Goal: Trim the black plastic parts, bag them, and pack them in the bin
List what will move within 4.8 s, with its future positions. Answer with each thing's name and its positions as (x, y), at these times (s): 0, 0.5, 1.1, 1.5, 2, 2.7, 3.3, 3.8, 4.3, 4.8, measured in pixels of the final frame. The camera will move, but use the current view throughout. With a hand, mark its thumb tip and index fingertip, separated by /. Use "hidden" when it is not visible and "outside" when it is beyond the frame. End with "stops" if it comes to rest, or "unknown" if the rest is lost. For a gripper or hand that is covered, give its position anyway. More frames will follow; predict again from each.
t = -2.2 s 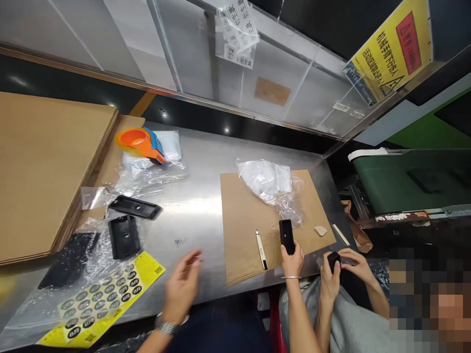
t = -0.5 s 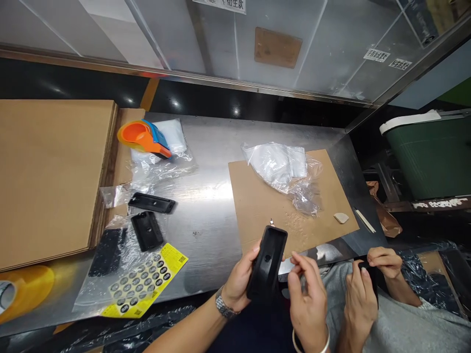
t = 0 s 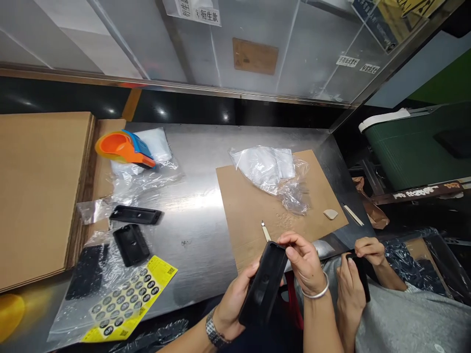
black plastic shell: (263, 284) (276, 287) (291, 268) (292, 270) (291, 271) (283, 269) (269, 267) (263, 274) (260, 275) (259, 263)
left hand: (263, 261)/(277, 261) (276, 265)/(290, 276) (292, 250)/(304, 261) (293, 251)/(304, 265) (291, 251)/(302, 266) (283, 249)/(296, 261) (268, 247)/(285, 256) (265, 252)/(278, 260) (264, 253)/(275, 264) (260, 246)/(268, 240)
right hand: (288, 249)/(282, 243) (301, 259)/(296, 252) (312, 243)/(305, 242) (312, 246)/(308, 246) (310, 247)/(307, 246) (310, 239)/(302, 240) (290, 239)/(285, 235) (280, 247)/(277, 233) (277, 245)/(269, 238) (275, 244)/(274, 239)

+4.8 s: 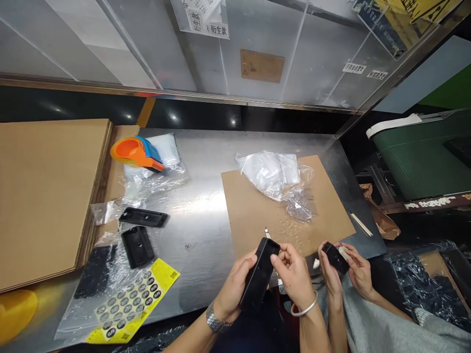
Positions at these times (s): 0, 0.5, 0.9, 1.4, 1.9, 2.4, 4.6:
black plastic shell: (260, 275) (255, 271) (250, 263) (249, 259) (251, 259) (250, 260) (233, 254)
left hand: (261, 256)/(270, 250) (253, 252)/(268, 258) (247, 249)/(260, 252) (242, 246)/(258, 252) (243, 244)/(258, 247) (241, 246)/(257, 249) (220, 250)/(232, 239)
right hand: (277, 254)/(276, 249) (282, 247)/(276, 246) (272, 264)/(266, 260) (246, 295)/(240, 286) (269, 303)/(261, 304) (255, 300)/(252, 292) (254, 293)/(250, 303)

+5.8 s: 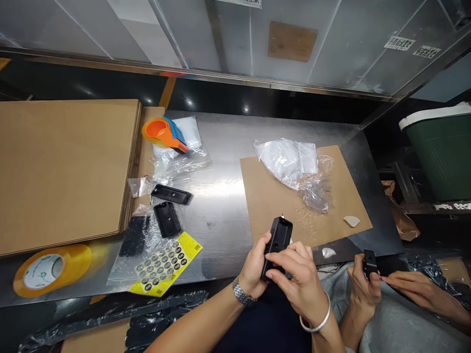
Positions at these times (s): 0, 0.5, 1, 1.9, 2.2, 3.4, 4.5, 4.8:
black plastic shell: (277, 247) (277, 248) (273, 243) (280, 238) (270, 234) (264, 224) stops
small clear plastic bag: hidden hidden hidden hidden hidden (301, 162) (260, 242) (264, 238)
left hand: (272, 233)/(278, 241) (273, 234)/(277, 242) (270, 230)/(276, 223) (271, 234)/(269, 218) (265, 226)/(265, 219) (256, 213)/(254, 210) (258, 225)/(260, 223) (261, 241)/(259, 248)
right hand: (267, 273)/(265, 259) (278, 254)/(270, 254) (291, 244)/(285, 248) (291, 244)/(285, 234) (274, 241)/(270, 233) (310, 166)/(309, 168) (271, 233)/(272, 239) (261, 244)/(262, 248)

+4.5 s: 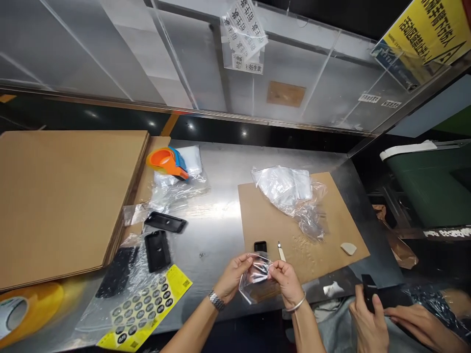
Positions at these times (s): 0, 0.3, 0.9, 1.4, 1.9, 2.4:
black plastic shell: (261, 255) (261, 255) (262, 262) (263, 273) (261, 268) (266, 263)
small clear plastic bag: (257, 277) (262, 271) (251, 266) (250, 244) (254, 252) (271, 267)
left hand: (255, 257)/(257, 254) (258, 276)/(255, 283) (238, 262)/(243, 252) (243, 251)/(247, 244) (254, 269)/(259, 257) (269, 290)/(273, 282)
right hand: (269, 266)/(270, 273) (258, 279)/(260, 284) (265, 270)/(265, 264) (271, 286)/(268, 290) (273, 285)/(269, 289) (279, 286)/(279, 275)

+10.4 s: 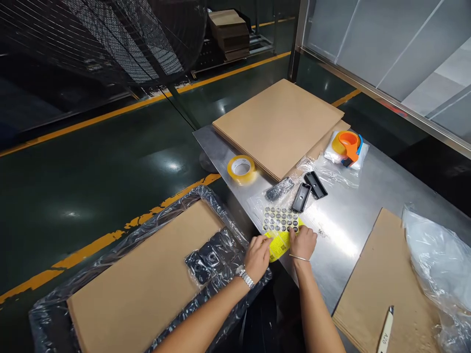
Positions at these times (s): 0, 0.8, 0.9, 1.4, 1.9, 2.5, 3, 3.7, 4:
sheet of round black stickers: (281, 222) (292, 233) (295, 238) (302, 256) (300, 280) (285, 295) (274, 305) (250, 328) outside
left hand: (269, 249)/(273, 239) (292, 247)/(292, 242) (291, 248)/(290, 243) (295, 248)/(293, 245) (291, 273)/(294, 276) (274, 291)/(282, 288) (262, 301)/(271, 298) (243, 316)/(255, 316) (214, 345)/(228, 343)
right hand: (294, 227)/(298, 228) (307, 235)/(307, 238) (311, 239)/(311, 241) (320, 262)/(317, 265) (297, 282)/(295, 276) (279, 292)/(278, 289) (267, 300)/(267, 299) (251, 315)/(251, 312) (225, 338)/(226, 337)

